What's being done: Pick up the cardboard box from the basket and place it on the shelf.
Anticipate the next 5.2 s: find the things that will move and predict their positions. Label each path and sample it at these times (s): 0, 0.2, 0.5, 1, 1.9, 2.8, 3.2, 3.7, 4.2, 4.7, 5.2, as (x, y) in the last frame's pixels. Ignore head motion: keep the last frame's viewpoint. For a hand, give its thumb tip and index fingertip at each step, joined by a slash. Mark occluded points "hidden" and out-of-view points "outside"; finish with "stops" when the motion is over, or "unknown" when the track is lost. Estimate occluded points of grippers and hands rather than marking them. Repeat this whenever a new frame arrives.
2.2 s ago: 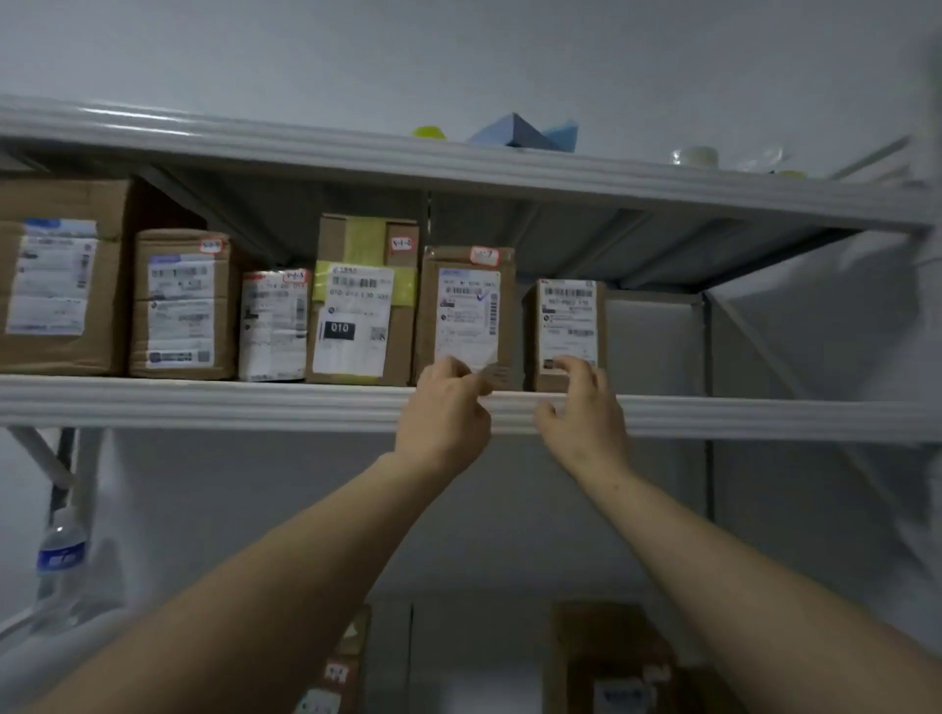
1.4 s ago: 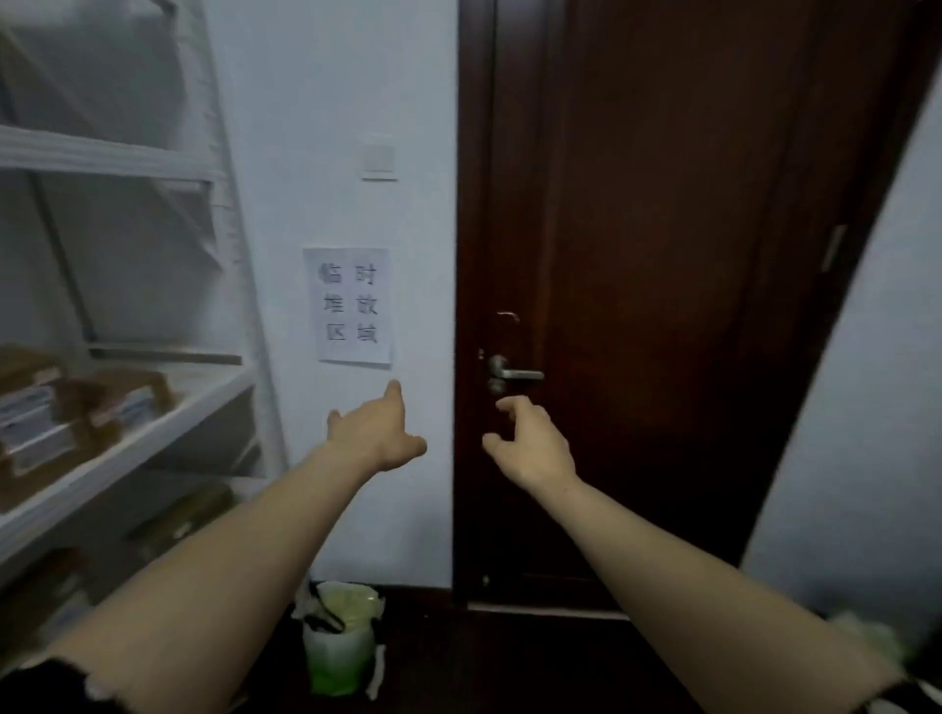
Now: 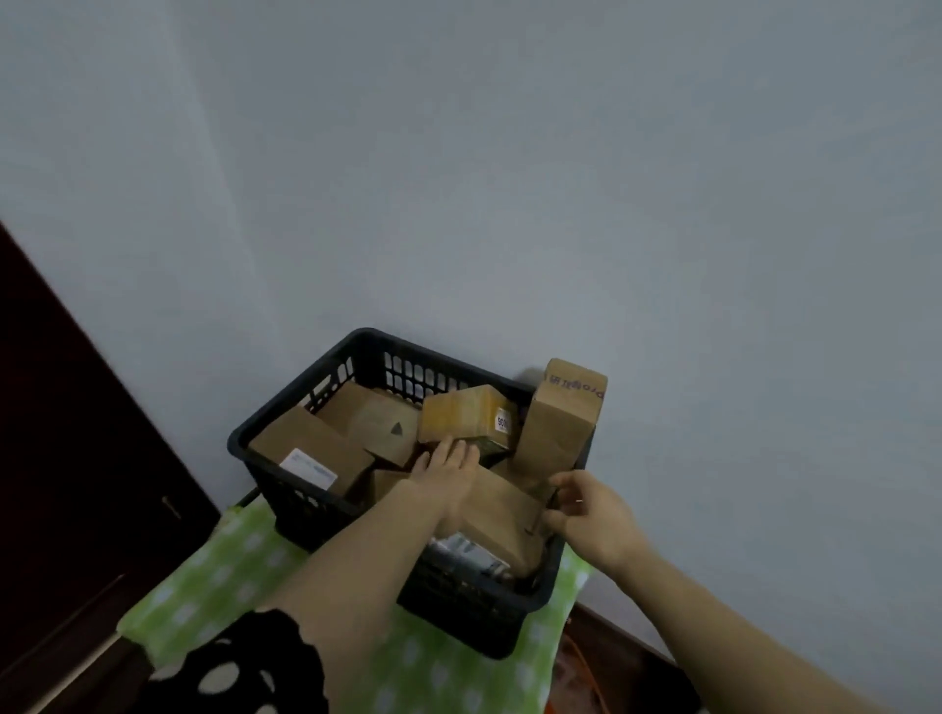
creased cardboard box labeled 3-1-11: (490, 523) (493, 516) (494, 475) (456, 452) (126, 448) outside outside hidden hidden hidden hidden
left hand: (440, 504)/(472, 438) (454, 503)/(481, 439) (455, 486)/(457, 417) (348, 426)/(312, 357) (52, 610)/(150, 477) outside outside outside outside unknown
right hand: (546, 514)/(548, 482) (549, 507)/(546, 482) (520, 502)/(529, 424) (477, 413)/(469, 331) (234, 450)/(211, 324) (178, 387)/(181, 252) (71, 319)/(79, 255) (53, 413)/(15, 267) outside unknown

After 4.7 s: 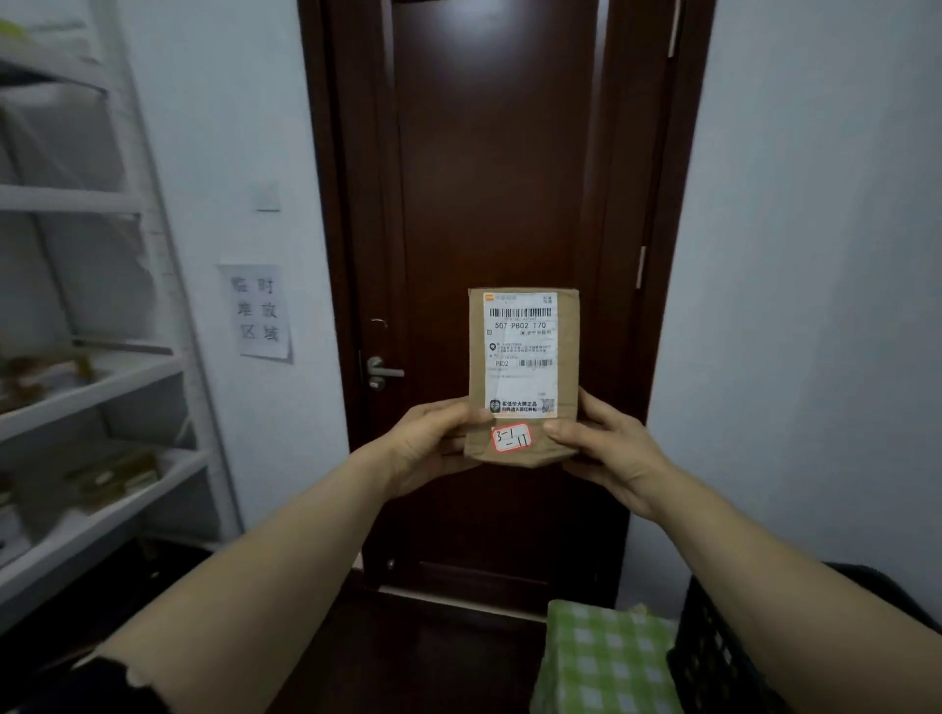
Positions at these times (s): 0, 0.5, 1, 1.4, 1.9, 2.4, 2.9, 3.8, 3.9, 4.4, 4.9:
creased cardboard box labeled 3-1-11: (523, 375) (265, 339) (68, 285) (110, 252) (126, 191) (87, 152) (74, 155) (75, 156) (76, 158) (53, 166) hidden
left hand: (491, 418)/(501, 409) (261, 380)/(268, 371) (72, 323)/(80, 323) (108, 288)/(110, 283) (113, 216)/(114, 208) (71, 171)/(72, 160) (63, 177)/(55, 177) (79, 173)/(60, 162) (86, 177)/(69, 164) (185, 297)/(188, 289) (367, 411)/(381, 401)
right hand: (544, 430)/(555, 381) (321, 385)/(313, 363) (137, 325)/(126, 311) (138, 289)/(137, 267) (144, 221)/(142, 203) (98, 177)/(101, 160) (83, 179)/(88, 168) (88, 186)/(117, 173) (100, 192)/(127, 178) (205, 301)/(225, 289) (390, 413)/(419, 405)

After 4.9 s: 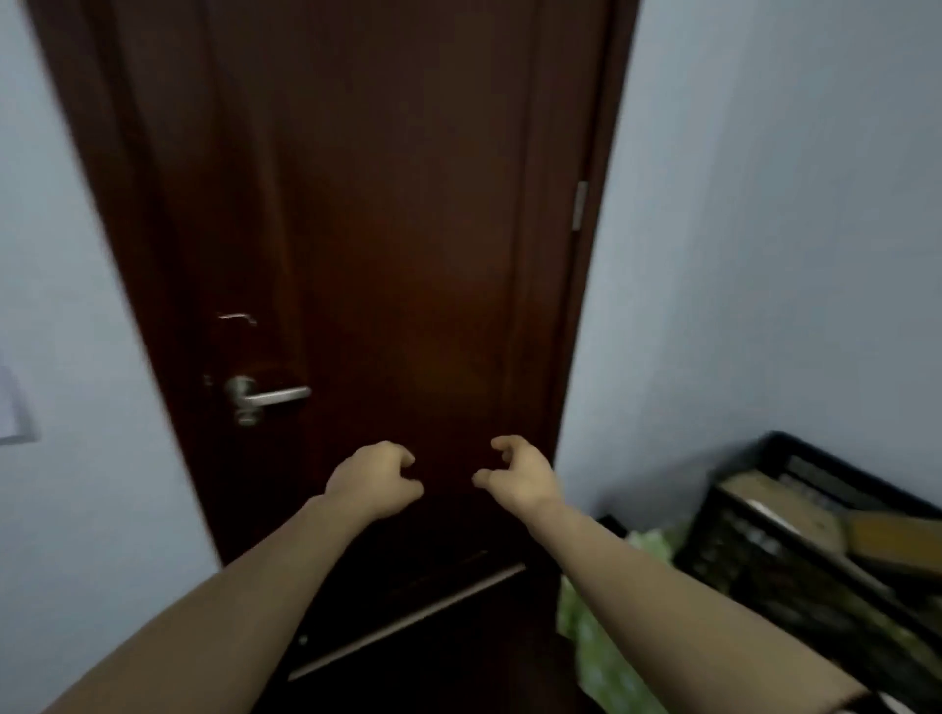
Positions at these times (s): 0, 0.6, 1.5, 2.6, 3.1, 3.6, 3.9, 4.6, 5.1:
small cardboard box with yellow tape: (892, 542) (892, 542) (897, 565) (858, 430) (816, 369) (796, 364) (766, 362) (629, 379) (533, 439)
left hand: (420, 485)/(412, 456) (937, 596)/(909, 578) outside outside/(912, 355) outside outside/(937, 359) outside/(907, 358) (837, 412)/(752, 380) (743, 494)/(648, 454)
right hand: (473, 474)/(492, 441) outside outside outside outside outside/(939, 343) outside/(902, 343) (830, 430)/(742, 353) (790, 504)/(649, 407)

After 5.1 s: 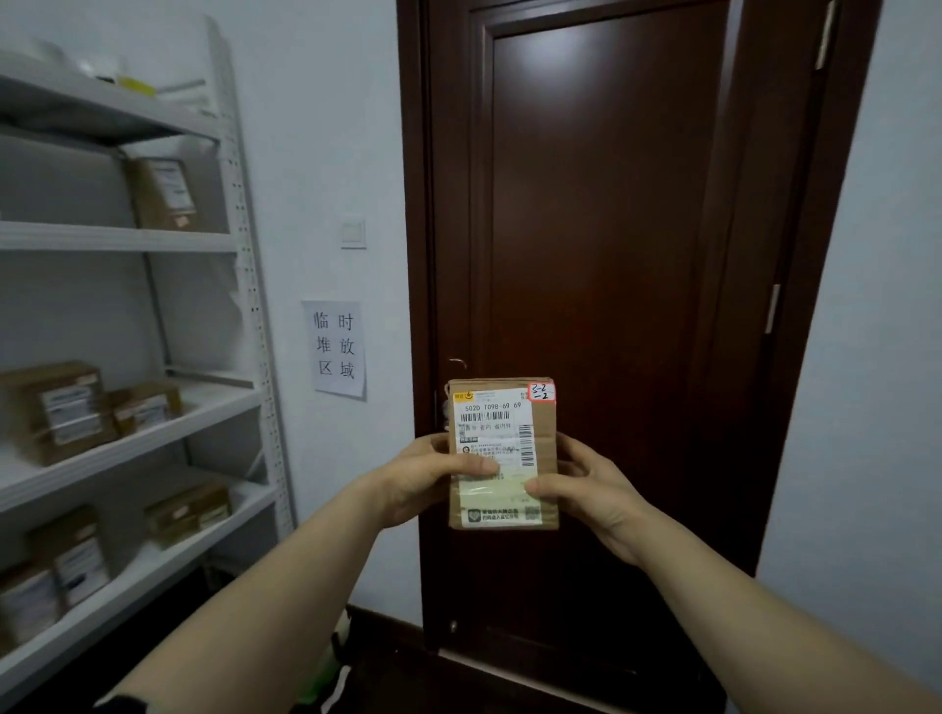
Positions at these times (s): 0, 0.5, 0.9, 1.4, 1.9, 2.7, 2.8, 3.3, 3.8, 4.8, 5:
small cardboard box with yellow tape: (502, 453) (339, 596) outside outside hidden outside outside outside outside hidden hidden
left hand: (496, 476)/(494, 453) (375, 538)/(372, 515) (271, 611)/(267, 587) (182, 635)/(193, 610) outside outside outside outside outside outside outside/(199, 662)
right hand: (523, 496)/(531, 437) (400, 545)/(408, 492) (309, 598)/(307, 551) (222, 617)/(236, 564) outside outside outside outside outside outside/(56, 686) outside

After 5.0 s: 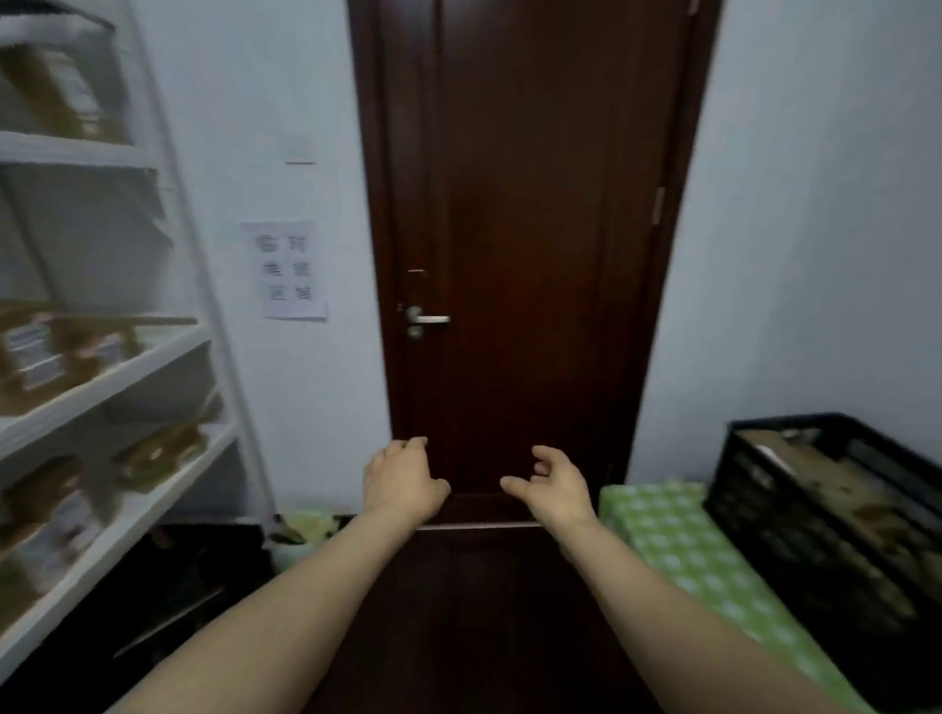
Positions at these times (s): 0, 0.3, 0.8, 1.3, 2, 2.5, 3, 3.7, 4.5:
tall cardboard box with blue lettering: hidden outside outside outside (910, 446) (572, 369) (413, 385) (358, 459) (375, 517)
left hand: (443, 480)/(419, 431) (704, 470)/(686, 428) (938, 483)/(921, 452) outside (900, 410)/(894, 410) (576, 345)/(553, 369) (424, 381)/(416, 386) (342, 453)/(224, 402) (418, 495)/(368, 461)
right hand: (497, 481)/(531, 448) (757, 498)/(800, 487) outside outside outside (601, 393)/(627, 357) (480, 374)/(461, 385) (415, 443)/(391, 413) (419, 441)/(350, 402)

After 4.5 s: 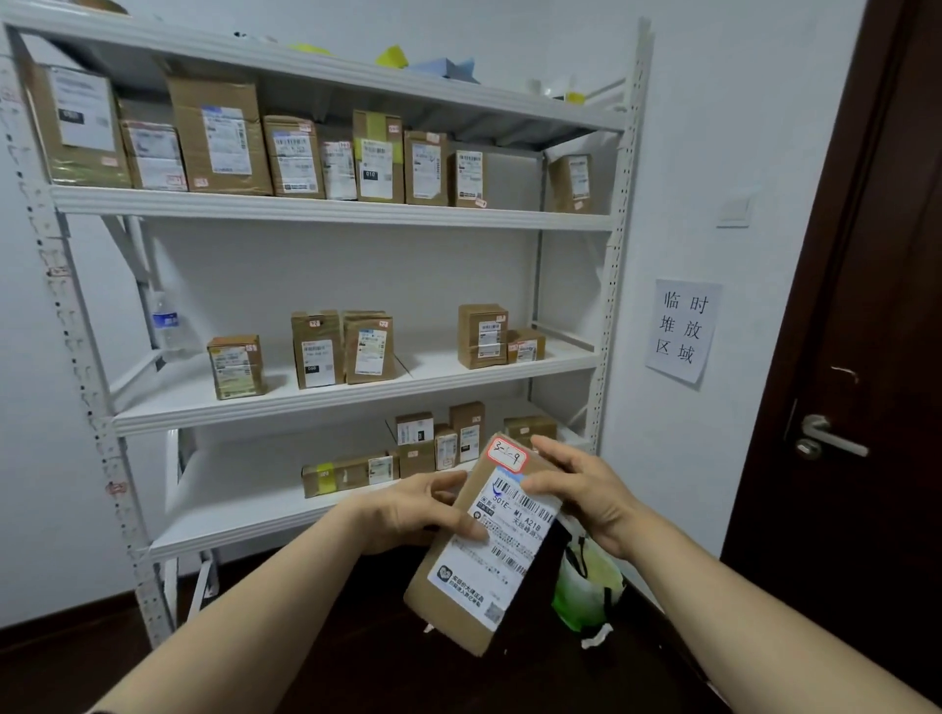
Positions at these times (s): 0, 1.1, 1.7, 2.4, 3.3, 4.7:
tall cardboard box with blue lettering: (487, 543) (523, 389) (591, 252) (580, 195) (526, 177) (504, 179)
left hand: (485, 541)/(496, 493) (512, 419)/(497, 382) (580, 277)/(561, 260) (568, 227)/(572, 207) (515, 199)/(512, 193) (500, 199)/(490, 176)
right hand: (514, 500)/(520, 442) (534, 440)/(524, 391) (591, 276)/(587, 271) (588, 215)/(584, 207) (522, 201)/(528, 189) (507, 198)/(514, 192)

